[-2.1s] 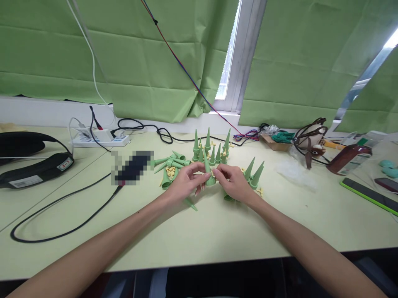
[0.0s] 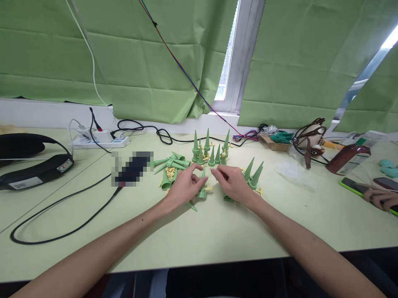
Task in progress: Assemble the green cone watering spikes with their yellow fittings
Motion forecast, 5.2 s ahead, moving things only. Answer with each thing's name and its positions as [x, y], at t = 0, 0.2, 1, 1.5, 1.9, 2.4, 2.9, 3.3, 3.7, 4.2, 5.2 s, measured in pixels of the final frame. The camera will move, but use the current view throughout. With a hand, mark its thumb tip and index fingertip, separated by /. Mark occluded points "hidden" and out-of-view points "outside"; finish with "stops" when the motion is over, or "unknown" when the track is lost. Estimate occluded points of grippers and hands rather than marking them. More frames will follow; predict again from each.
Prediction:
left hand: [209, 177]/[205, 173] [208, 178]/[205, 173] [206, 181]/[207, 184] [198, 181]/[203, 175] [198, 182]/[202, 183] [199, 183]/[203, 183] [205, 176]/[211, 169] [206, 178]/[212, 171] [207, 177]/[210, 174] [204, 175]/[207, 178] [205, 179]/[206, 177]
right hand: [213, 170]/[225, 180] [213, 170]/[225, 181] [212, 171]/[224, 181] [216, 169]/[217, 174] [216, 170]/[217, 175] [215, 171]/[216, 176] [212, 172]/[210, 174] [210, 175]/[215, 185] [212, 173]/[212, 179] [210, 176]/[209, 178] [213, 172]/[212, 175]

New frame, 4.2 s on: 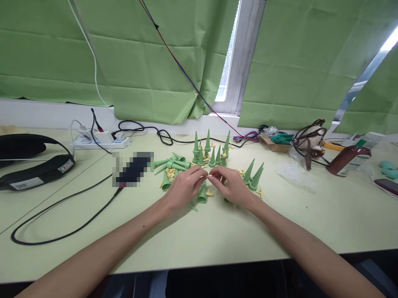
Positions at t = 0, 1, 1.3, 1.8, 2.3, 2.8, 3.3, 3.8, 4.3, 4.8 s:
green cone watering spike: [203, 193] [203, 193] [203, 193] [204, 190] [207, 188] [209, 181] [210, 180] [206, 178] [200, 170] [198, 169]
small yellow fitting: [208, 175] [212, 173] [212, 173] [212, 173] [213, 172] [215, 170] [216, 169] [217, 169] [215, 169] [214, 170]
left hand: [205, 176]/[208, 179] [206, 180]/[206, 177] [210, 184]/[205, 190] [214, 192]/[207, 190] [212, 188]/[210, 181] [214, 175]/[212, 178] [215, 176]/[212, 183] [214, 173]/[204, 179] [209, 167]/[206, 171] [208, 166]/[205, 173]
right hand: [210, 177]/[210, 179] [213, 173]/[212, 176] [214, 173]/[213, 176] [214, 173]/[212, 176] [214, 173]/[213, 175] [217, 169]/[216, 172] [218, 168]/[217, 172] [220, 166]/[219, 169] [218, 168]/[217, 170] [217, 169]/[215, 171]

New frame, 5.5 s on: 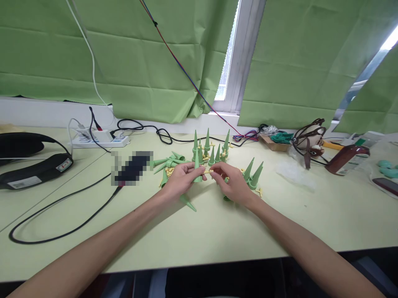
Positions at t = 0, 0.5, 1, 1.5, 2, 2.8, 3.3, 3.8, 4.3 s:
right hand: [213, 173]/[210, 173] [211, 175]/[209, 174] [212, 175]/[208, 174] [212, 174]/[209, 175] [212, 174]/[211, 181] [211, 174]/[213, 182] [211, 176]/[209, 177] [213, 173]/[215, 184] [212, 172]/[215, 185]

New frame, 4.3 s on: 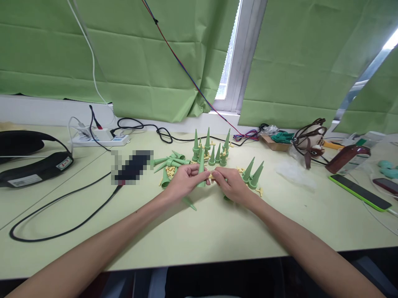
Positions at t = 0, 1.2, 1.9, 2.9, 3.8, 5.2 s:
right hand: [213, 172]/[215, 185] [210, 175]/[209, 175] [211, 175]/[209, 181] [212, 174]/[211, 180] [211, 177]/[209, 177] [213, 174]/[212, 182]

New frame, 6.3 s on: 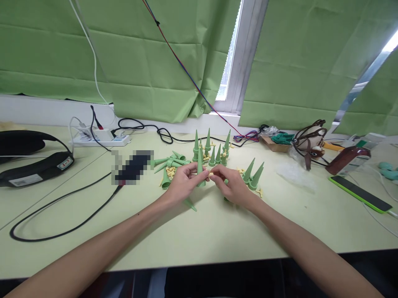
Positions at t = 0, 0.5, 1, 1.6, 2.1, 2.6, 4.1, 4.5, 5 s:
green cone watering spike: [200, 171] [200, 171] [201, 171] [201, 171] [201, 171] [201, 171] [204, 181] stops
left hand: [210, 171]/[208, 175] [210, 173]/[208, 175] [211, 173]/[207, 177] [210, 175]/[205, 179] [210, 174]/[205, 179] [210, 174]/[206, 176] [207, 181]/[212, 181] stops
right hand: [212, 176]/[211, 180] [212, 176]/[210, 182] [212, 176]/[213, 185] [212, 177]/[215, 186] [212, 176]/[216, 186] [212, 175]/[216, 183] [215, 174]/[215, 183] [216, 173]/[219, 185] [216, 175]/[220, 187]

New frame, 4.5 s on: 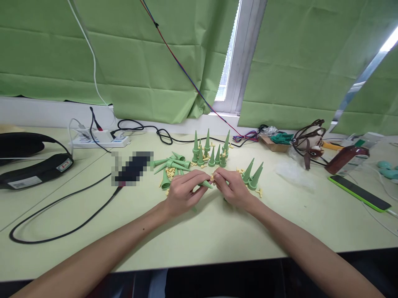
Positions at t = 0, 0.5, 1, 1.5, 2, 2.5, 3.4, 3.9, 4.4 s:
green cone watering spike: [204, 183] [204, 184] [204, 185] [205, 185] [204, 185] [200, 172] [204, 176] stops
left hand: [206, 182]/[212, 182] [205, 182]/[211, 183] [205, 183]/[211, 183] [205, 183]/[211, 184] [206, 183]/[211, 183] [208, 173]/[207, 174] [209, 168]/[207, 185] stops
right hand: [215, 174]/[218, 185] [215, 175]/[220, 187] [215, 175]/[219, 188] [215, 175]/[220, 188] [214, 175]/[221, 188] [215, 170]/[218, 181] [205, 187]/[213, 188] stops

